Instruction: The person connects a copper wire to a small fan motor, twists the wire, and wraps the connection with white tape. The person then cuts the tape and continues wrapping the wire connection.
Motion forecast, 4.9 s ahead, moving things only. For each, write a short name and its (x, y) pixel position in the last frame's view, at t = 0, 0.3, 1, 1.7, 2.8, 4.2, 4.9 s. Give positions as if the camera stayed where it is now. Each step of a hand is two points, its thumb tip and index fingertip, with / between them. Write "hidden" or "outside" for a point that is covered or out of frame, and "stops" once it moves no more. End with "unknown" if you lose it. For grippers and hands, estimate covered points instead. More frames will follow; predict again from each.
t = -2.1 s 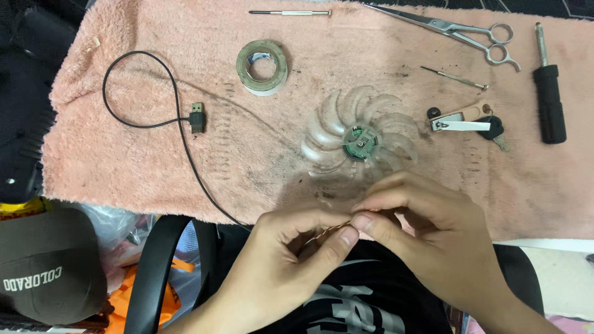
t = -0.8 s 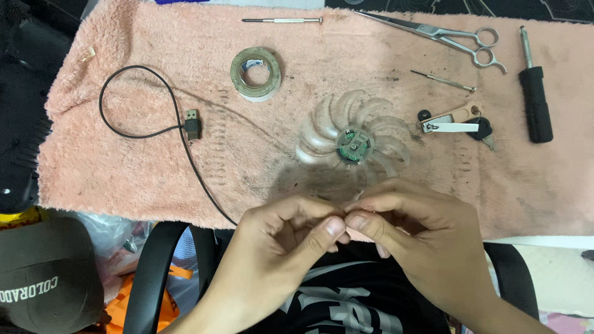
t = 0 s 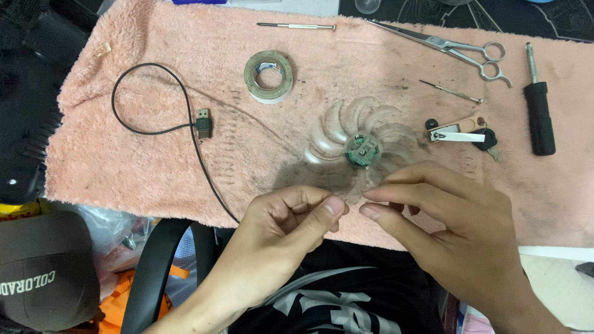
clear plastic fan with green motor: (362, 150) (362, 150) (365, 151) (370, 160) (385, 172) (376, 178) (374, 176)
black USB cable with stripped copper wire end: (202, 167) (204, 162) (204, 164) (197, 194) (215, 191) (214, 182) (213, 184)
left hand: (337, 204)/(344, 217) (339, 199)/(341, 219) (327, 203)/(329, 198) (355, 234)/(339, 202) (360, 212)/(366, 197) (371, 205)/(360, 210) (371, 202)/(366, 209)
right hand: (366, 208)/(369, 194) (366, 202)/(369, 188) (379, 167)/(367, 134) (381, 149)/(385, 158) (408, 155)/(410, 163) (398, 165)/(403, 177) (396, 162)/(404, 177)

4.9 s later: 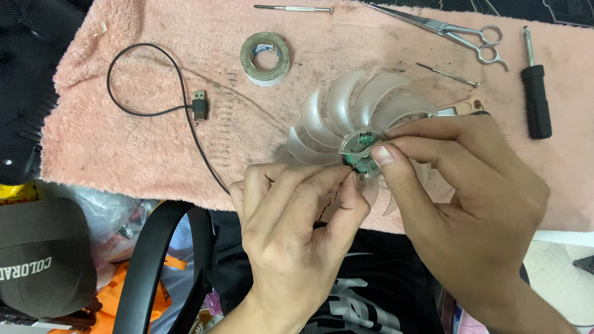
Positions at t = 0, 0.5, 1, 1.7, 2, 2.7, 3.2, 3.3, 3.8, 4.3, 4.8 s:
left hand: (357, 173)/(352, 179) (357, 174)/(352, 168) (345, 174)/(342, 165) (350, 191)/(350, 185) (360, 197)/(357, 196) (361, 200)/(357, 192) (359, 196)/(355, 193) (356, 195)/(353, 195) (356, 193)/(352, 189) (362, 197)/(356, 195) (355, 203)/(354, 201)
right hand: (384, 136)/(391, 150) (389, 131)/(392, 144) (372, 139)/(384, 115) (375, 165)/(369, 162) (370, 185)/(359, 184) (373, 187)/(366, 182) (373, 180)/(371, 182) (371, 182)/(369, 183) (374, 182)/(380, 176) (377, 188)/(381, 191) (385, 180)/(383, 170)

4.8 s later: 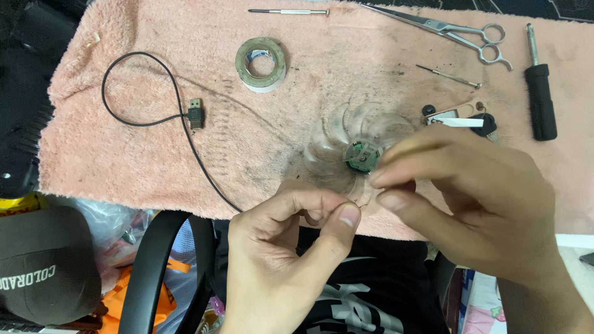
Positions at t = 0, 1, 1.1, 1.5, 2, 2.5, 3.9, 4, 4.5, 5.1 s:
black USB cable with stripped copper wire end: (200, 164) (200, 163) (199, 164) (187, 164) (187, 160) (190, 152) (196, 144) (196, 144) (200, 142) (203, 143)
left hand: (351, 214)/(350, 211) (361, 219)/(355, 203) (352, 219)/(351, 213) (315, 212)/(314, 225) (341, 190)/(341, 175) (341, 171)/(341, 171) (349, 164)/(341, 160) (350, 165)/(338, 160) (349, 161)/(347, 157) (349, 161)/(347, 158)
right hand: (381, 191)/(379, 180) (374, 194)/(375, 197) (373, 188)/(374, 194) (385, 171)/(367, 139) (374, 165)/(368, 139) (374, 158)/(366, 139) (377, 154)/(370, 138) stops

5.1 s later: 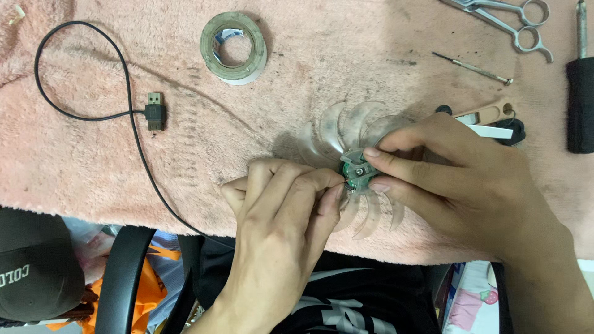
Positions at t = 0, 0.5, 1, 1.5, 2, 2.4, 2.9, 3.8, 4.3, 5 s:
left hand: (341, 190)/(338, 185) (336, 197)/(333, 191) (326, 194)/(325, 187) (332, 194)/(330, 192) (337, 192)/(333, 189) (335, 187)/(331, 191) (338, 182)/(333, 190) (340, 185)/(335, 190) (340, 184)/(336, 186) (340, 187)/(336, 191)

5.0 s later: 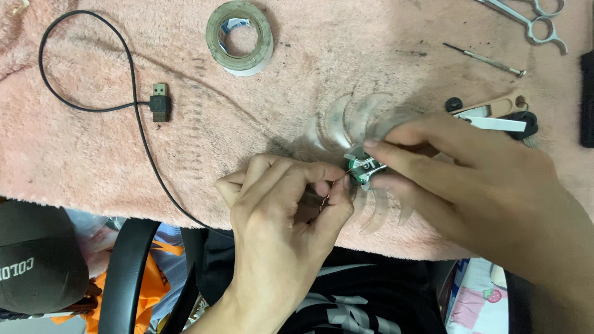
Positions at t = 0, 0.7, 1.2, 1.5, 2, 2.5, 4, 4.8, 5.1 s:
black USB cable with stripped copper wire end: (153, 165) (144, 172) (144, 173) (143, 173) (145, 172) (146, 172) (149, 171) stops
left hand: (347, 181)/(344, 185) (341, 186)/(334, 193) (343, 186)/(336, 194) (344, 185)/(334, 197) (343, 184)/(338, 190) (344, 182)/(340, 191) (347, 183)/(344, 187) (349, 188)/(348, 185) (350, 186)/(348, 178)
right hand: (390, 165)/(371, 150) (374, 174)/(367, 165) (380, 177)/(366, 165) (380, 176)/(368, 164) (382, 174)/(370, 163) (378, 178)/(367, 157) (370, 176)/(368, 173) stops

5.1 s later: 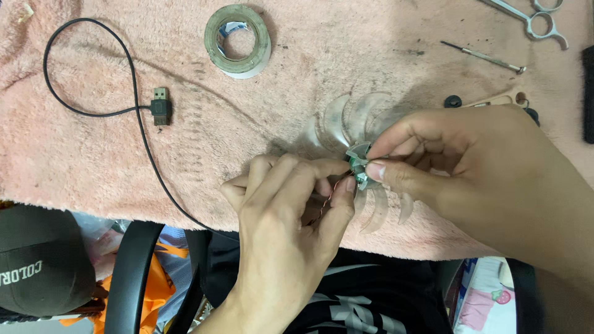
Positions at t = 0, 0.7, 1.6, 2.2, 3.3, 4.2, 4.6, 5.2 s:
black USB cable with stripped copper wire end: (153, 167) (153, 167) (153, 167) (150, 169) (135, 183) (106, 225) (114, 221) (114, 219)
left hand: (352, 181)/(350, 173) (354, 180)/(353, 182) (350, 179)/(355, 172) (349, 181)/(351, 185) (342, 238)/(347, 224) (338, 312)/(342, 301) (338, 313)/(344, 298) (338, 318)/(349, 298)
right hand: (376, 171)/(369, 169) (375, 172)/(368, 167) (376, 172)/(366, 171) (369, 174)/(367, 169) (366, 223)/(372, 213) (376, 289)/(368, 282) (369, 282)/(364, 282) (372, 282)/(368, 279)

